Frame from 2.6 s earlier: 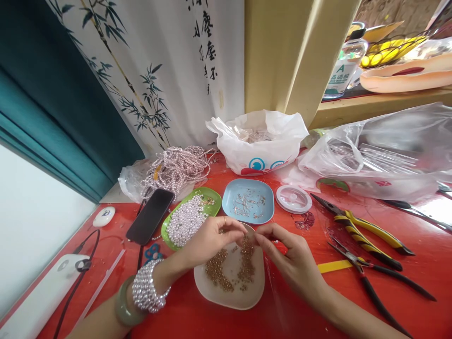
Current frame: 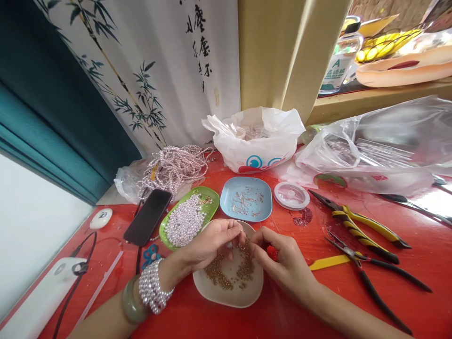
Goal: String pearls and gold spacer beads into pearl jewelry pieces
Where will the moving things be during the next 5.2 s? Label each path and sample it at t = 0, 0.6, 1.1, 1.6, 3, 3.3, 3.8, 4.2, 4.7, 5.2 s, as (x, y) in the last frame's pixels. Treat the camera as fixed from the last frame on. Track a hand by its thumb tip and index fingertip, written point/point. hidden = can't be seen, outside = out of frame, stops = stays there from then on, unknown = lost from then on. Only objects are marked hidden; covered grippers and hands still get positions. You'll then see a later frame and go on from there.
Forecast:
clear beading thread with pearls: (248, 241) (248, 241) (249, 238) (250, 239) (248, 242) (247, 241) (250, 228) (254, 231) (260, 226) (272, 213)
left hand: (245, 228)/(243, 241) (246, 230)/(244, 239) (227, 216)/(224, 225) (204, 213)/(206, 214) (242, 234)/(241, 231) (245, 238)/(243, 234) (245, 233)/(241, 234) (254, 225)/(252, 224) (248, 265)/(252, 261) (249, 256)/(250, 258)
right hand: (254, 244)/(253, 255) (253, 244)/(252, 255) (253, 238)/(253, 250) (252, 237)/(252, 249) (251, 244)/(253, 257) (251, 245)/(252, 257) (258, 231)/(252, 236) (255, 237)/(255, 245) (262, 222)/(264, 230) (272, 208)/(273, 215)

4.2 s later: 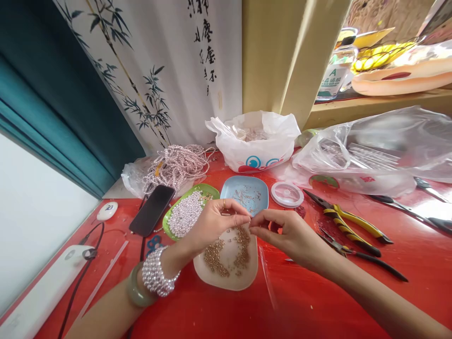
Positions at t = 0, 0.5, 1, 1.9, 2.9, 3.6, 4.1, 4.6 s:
clear beading thread with pearls: (251, 222) (256, 219) (267, 207) (246, 230) (245, 232) (283, 241) (326, 210) (281, 211)
left hand: (251, 216)/(249, 216) (244, 255)/(248, 251) (246, 247)/(247, 249) (245, 225)/(245, 225) (245, 225)/(246, 223) (257, 194)/(259, 196) (318, 202)/(318, 206) (288, 193)/(296, 199)
right hand: (252, 227)/(251, 235) (258, 215)/(260, 222) (268, 203)/(268, 210) (248, 241)/(252, 249) (246, 239)/(249, 247) (262, 209)/(262, 218) (347, 99)/(343, 111) (328, 153)/(323, 168)

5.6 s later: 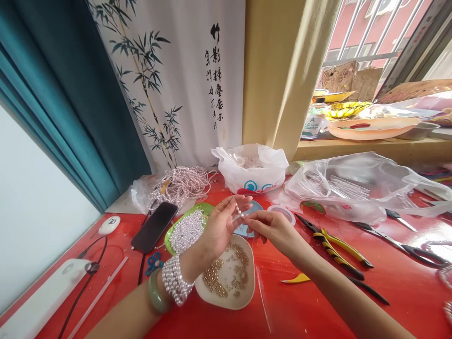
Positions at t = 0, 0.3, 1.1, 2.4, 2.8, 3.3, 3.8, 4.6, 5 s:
clear beading thread with pearls: (240, 212) (244, 215) (245, 221) (240, 219) stops
left hand: (238, 200)/(243, 199) (242, 211)/(246, 209) (242, 220)/(242, 218) (242, 219)/(239, 216) stops
right hand: (246, 220)/(245, 229) (252, 217)/(249, 225) (253, 223)/(247, 231) (250, 222)/(244, 226) (249, 223)/(244, 231) (244, 229)/(244, 239) (241, 229)/(241, 236) (244, 231)/(239, 227) (243, 223)/(244, 234)

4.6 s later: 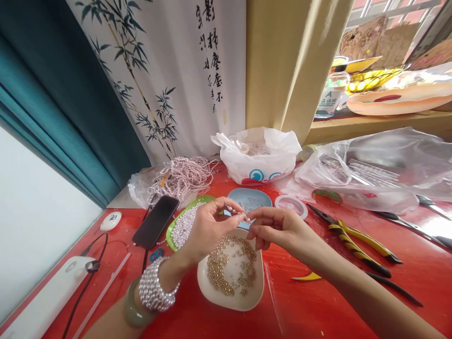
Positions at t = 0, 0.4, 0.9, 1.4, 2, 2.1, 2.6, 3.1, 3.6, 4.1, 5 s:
clear beading thread with pearls: (242, 216) (244, 213) (244, 215) (241, 215) (241, 217) (241, 217) (240, 218) (237, 215) (250, 229) (255, 234) (274, 228)
left hand: (243, 216)/(241, 213) (245, 216)/(243, 210) (238, 206)/(244, 207) (231, 199)/(242, 203) (235, 203)/(245, 210) (235, 202)/(245, 209) (235, 202)/(245, 209) (235, 199)/(245, 211) (262, 213)/(269, 223) (262, 223)/(270, 234) (270, 240)/(268, 242)
right hand: (251, 229)/(244, 225) (249, 221)/(250, 232) (248, 222)/(247, 231) (247, 226)/(245, 229) (248, 222)/(249, 233) (249, 221)/(248, 232) (248, 220)/(248, 235) (255, 207)/(249, 213) (268, 178)/(263, 182) (328, 164)/(328, 158) (366, 165)/(368, 156)

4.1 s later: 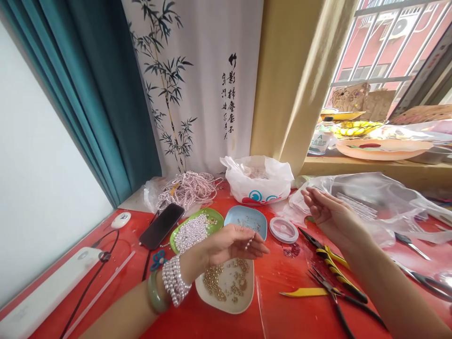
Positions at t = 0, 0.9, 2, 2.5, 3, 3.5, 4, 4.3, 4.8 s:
clear beading thread with pearls: (249, 243) (265, 241) (292, 250) (290, 247) (284, 247) (276, 246) (277, 247) (285, 245) (281, 242)
small pearl bead: hidden hidden hidden hidden hidden hidden (223, 216) (242, 233) (242, 236)
left hand: (255, 233)/(261, 242) (261, 249)/(259, 253) (244, 227)/(245, 227) (216, 217)/(217, 218) (204, 219)/(208, 218) (207, 221)/(208, 223) (224, 216)/(224, 218) (241, 233)/(242, 230) (242, 237)/(241, 234)
right hand: (311, 193)/(310, 188) (340, 198)/(340, 191) (344, 190)/(342, 185) (350, 186)/(351, 181) unknown

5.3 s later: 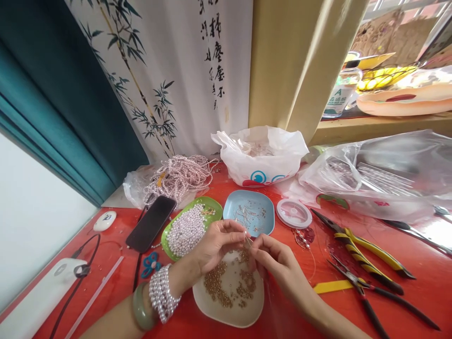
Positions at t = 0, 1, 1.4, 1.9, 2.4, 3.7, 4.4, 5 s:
small pearl bead: (246, 233) (251, 242) (251, 243) (250, 243) (247, 250) stops
left hand: (248, 236)/(244, 233) (243, 234)/(242, 223) (228, 241)/(236, 246) (231, 244)/(232, 252) (243, 246)/(242, 243) (245, 241)/(242, 236) (207, 210)/(212, 212) (213, 216)/(214, 217)
right hand: (250, 249)/(256, 261) (251, 245)/(251, 255) (251, 246)/(248, 250) (252, 248)/(250, 251) (248, 256)/(244, 263) (247, 251)/(247, 266) (246, 251)/(244, 260) (246, 251)/(245, 261)

